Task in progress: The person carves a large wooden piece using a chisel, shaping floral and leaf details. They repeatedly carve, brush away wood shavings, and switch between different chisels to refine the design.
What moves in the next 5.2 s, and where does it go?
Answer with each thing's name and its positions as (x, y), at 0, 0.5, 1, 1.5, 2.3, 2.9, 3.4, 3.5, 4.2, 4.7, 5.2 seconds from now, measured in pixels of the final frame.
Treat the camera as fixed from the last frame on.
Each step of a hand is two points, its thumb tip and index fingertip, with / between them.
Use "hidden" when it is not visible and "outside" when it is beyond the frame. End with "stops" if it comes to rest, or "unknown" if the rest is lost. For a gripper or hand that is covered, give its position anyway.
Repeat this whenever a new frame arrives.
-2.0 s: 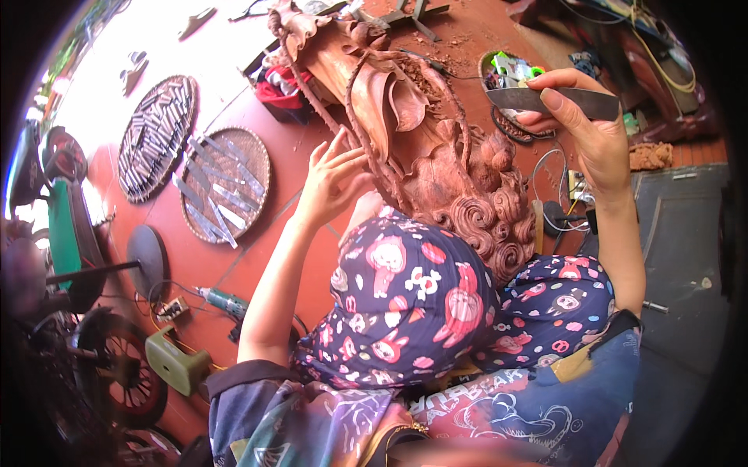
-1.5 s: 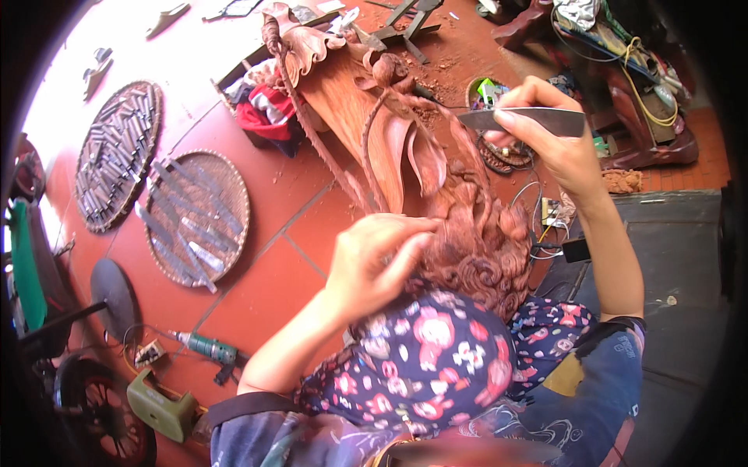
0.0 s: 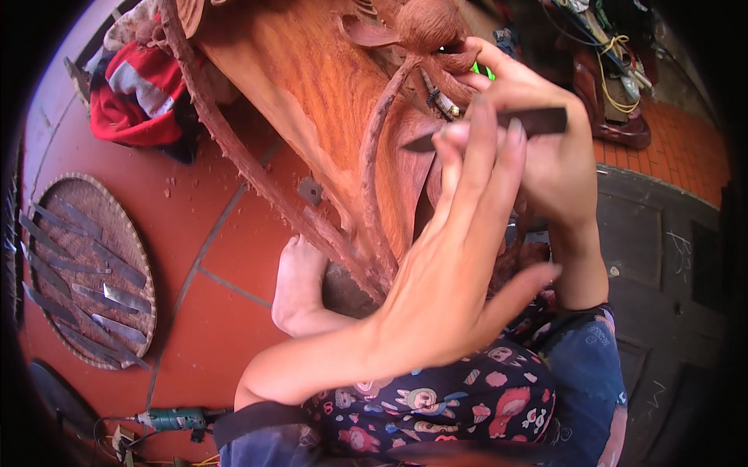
flat steel carving blade with slanted tip: (497, 126) (492, 112) (491, 144) (517, 112) hidden hidden (574, 202) (636, 145) (573, 135) (542, 73) (566, 223)
left hand: (535, 272)/(517, 120) (540, 261)/(512, 101) (535, 278)/(511, 112) (547, 265)/(519, 93) (330, 336)/(317, 342) (310, 308)/(286, 282) (551, 296)/(550, 282) (552, 300)/(556, 272) (412, 247)/(419, 233) (372, 226)/(379, 213) (416, 317)/(381, 270)
right hand: (459, 133)/(456, 104) (455, 121)/(457, 96) (458, 129)/(458, 103) (465, 114)/(462, 84) (365, 360)/(330, 327) (306, 379)/(278, 358) (548, 239)/(547, 188) (629, 149)/(595, 120) (564, 141)/(533, 107) (551, 68)/(530, 53) (545, 247)/(538, 228)

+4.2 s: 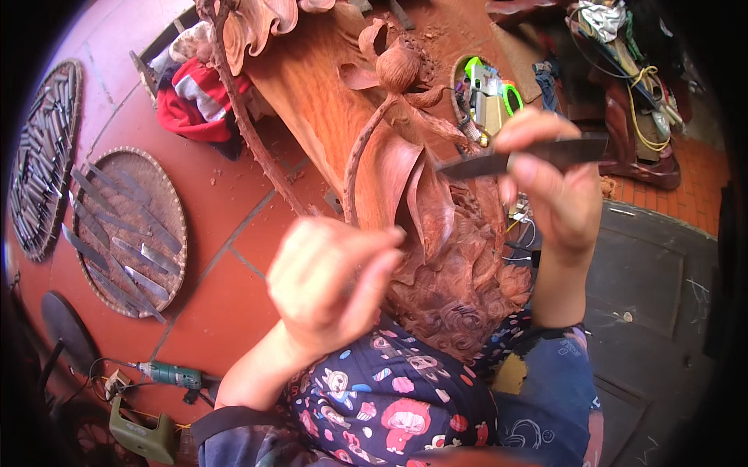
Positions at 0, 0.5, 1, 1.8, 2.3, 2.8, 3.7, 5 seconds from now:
flat steel carving blade with slanted tip: (526, 158) (538, 104) (536, 236) (495, 125) (414, 132) (334, 147) (380, 138) hidden
left hand: (382, 246)/(383, 233) (352, 225)/(360, 216) (376, 302)/(356, 259) (395, 253)/(386, 235) (308, 184)/(295, 188) (329, 166)/(289, 113) (326, 148)/(286, 101) (247, 240)/(230, 216)
right hand: (514, 163)/(490, 135) (547, 98)/(526, 85) (483, 255)/(474, 237) (477, 149)/(462, 133) (376, 167)/(335, 139) (177, 184)/(194, 179) (230, 122)/(252, 141) (212, 361)/(153, 250)

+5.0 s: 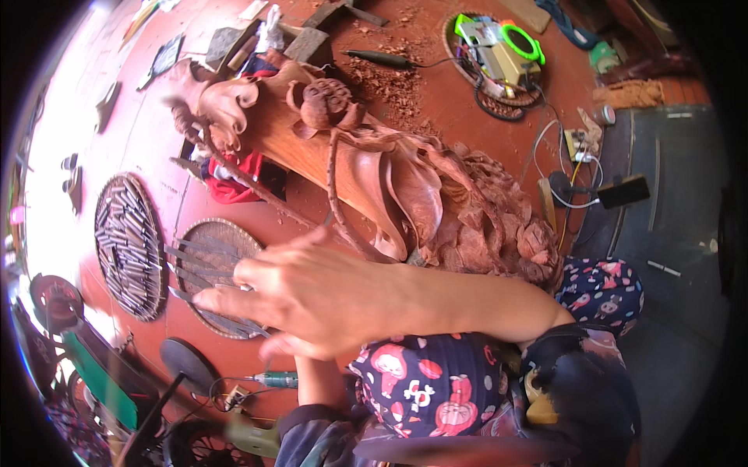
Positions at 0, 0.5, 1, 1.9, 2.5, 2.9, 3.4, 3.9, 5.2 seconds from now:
flat steel carving blade with slanted tip: hidden (284, 339) (250, 278) (254, 265) (256, 256) stops
long wide steel blade with curved tip: (189, 277) (189, 277) (189, 277) (189, 277) (189, 277) (189, 277) (172, 264) (147, 243) (513, 31)
left hand: (301, 259)/(287, 246) (282, 321)/(291, 323) (268, 266)/(273, 272) (256, 285)/(260, 292) (265, 268)/(269, 276) (249, 296)/(258, 301) (213, 268)/(210, 279) (188, 259)/(191, 252) (279, 200)/(282, 190)
right hand: (266, 337)/(219, 282) (563, 289)/(551, 254) (621, 218)/(612, 205) (618, 214)/(608, 205) (614, 220)/(603, 213) (622, 216)/(610, 207) (623, 233)/(612, 226) (671, 155)/(636, 98) (504, 35)/(482, 35)

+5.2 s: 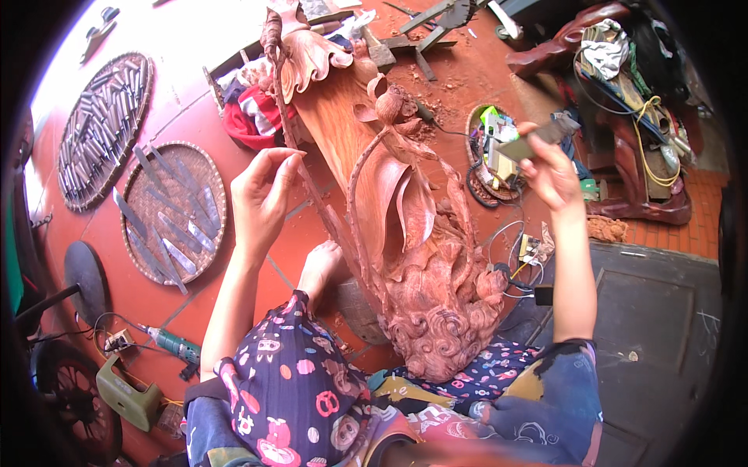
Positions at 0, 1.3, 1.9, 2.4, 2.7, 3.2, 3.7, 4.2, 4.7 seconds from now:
long wide steel blade with curved tip: (538, 138) (299, 210) (325, 197) (332, 195) (342, 189) (344, 192) (346, 184) (282, 185) (141, 202)
left hand: (290, 161)/(295, 155) (287, 212)/(246, 186) (313, 207)/(278, 176) (333, 210)/(296, 176) (343, 213)/(304, 177) (353, 217)/(309, 179) (348, 201)/(291, 169) (324, 202)/(307, 186) (153, 204)/(152, 216)
right hand: (530, 138)/(515, 130) (223, 267)/(206, 237) (274, 244)/(271, 213) (279, 243)/(275, 216) (282, 233)/(285, 211) (332, 210)/(309, 176) (277, 215)/(281, 211) (245, 255)/(239, 246) (390, 181)/(369, 154)

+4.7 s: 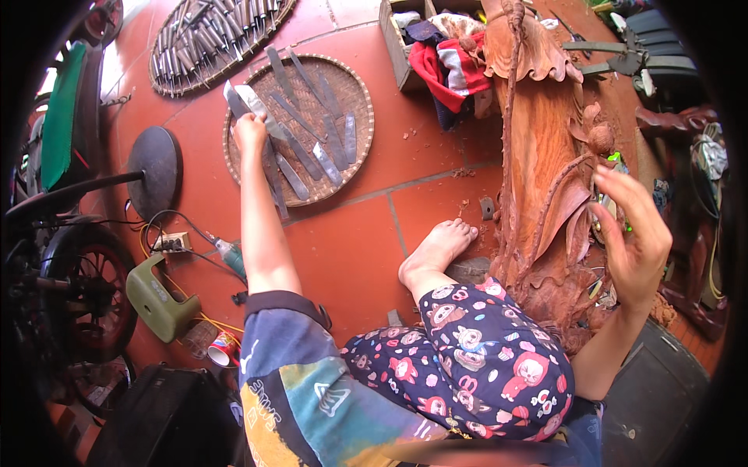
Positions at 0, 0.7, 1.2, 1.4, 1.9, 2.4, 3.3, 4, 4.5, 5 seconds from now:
flat steel carving blade with slanted tip: (349, 138) (349, 138) (342, 130) (328, 126) (642, 256) (625, 226) (610, 218) (620, 219) (611, 222) (617, 226)
left hand: (265, 113)/(258, 125) (326, 163)/(304, 166) (338, 140)/(330, 140) (321, 126)/(318, 130) (591, 332)/(605, 300) (596, 309)/(629, 225) (604, 290)/(621, 200) (608, 299)/(621, 186) (604, 309)/(614, 189) (603, 307)/(615, 185)
right hand: (598, 204)/(602, 178) (585, 278)/(590, 265) (583, 299)/(590, 285) (589, 301)/(607, 277) (628, 242)/(626, 228) (615, 196)/(613, 204) (593, 197)/(600, 187) (600, 198)/(603, 185) stops

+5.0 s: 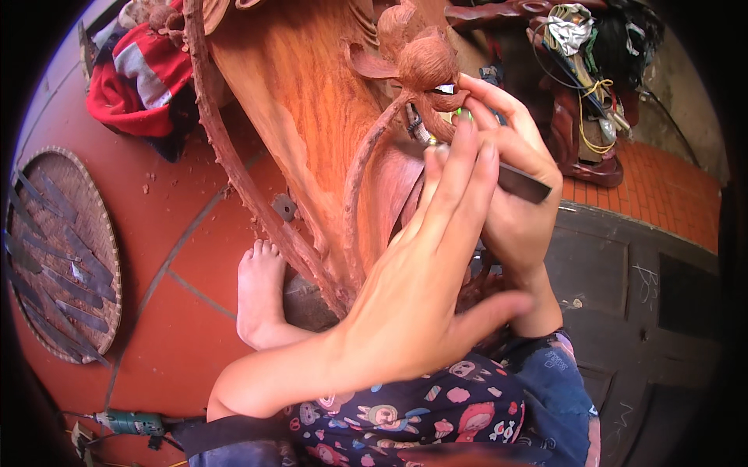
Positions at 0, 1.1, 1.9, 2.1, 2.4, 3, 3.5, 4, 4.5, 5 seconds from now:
flat steel carving blade with slanted tip: (485, 172) (433, 186) (446, 160) (444, 175) (445, 172) (464, 161) (507, 132) (296, 124) (91, 186) hidden
left hand: (511, 308)/(486, 136) (490, 311)/(479, 164) (506, 288)/(499, 132) (500, 304)/(496, 153) (504, 296)/(497, 139) (513, 310)/(522, 159) (493, 303)/(521, 227) (375, 291)/(369, 278) (85, 212)/(80, 228) (88, 314)/(88, 323)
right hand: (451, 154)/(451, 130) (449, 159)/(458, 146) (454, 150)/(459, 131) (460, 153)/(463, 131) (464, 139)/(463, 127) (476, 145)/(479, 137) (542, 129)/(531, 110) (499, 315)/(499, 185) (464, 281)/(459, 253) (444, 313)/(444, 295)

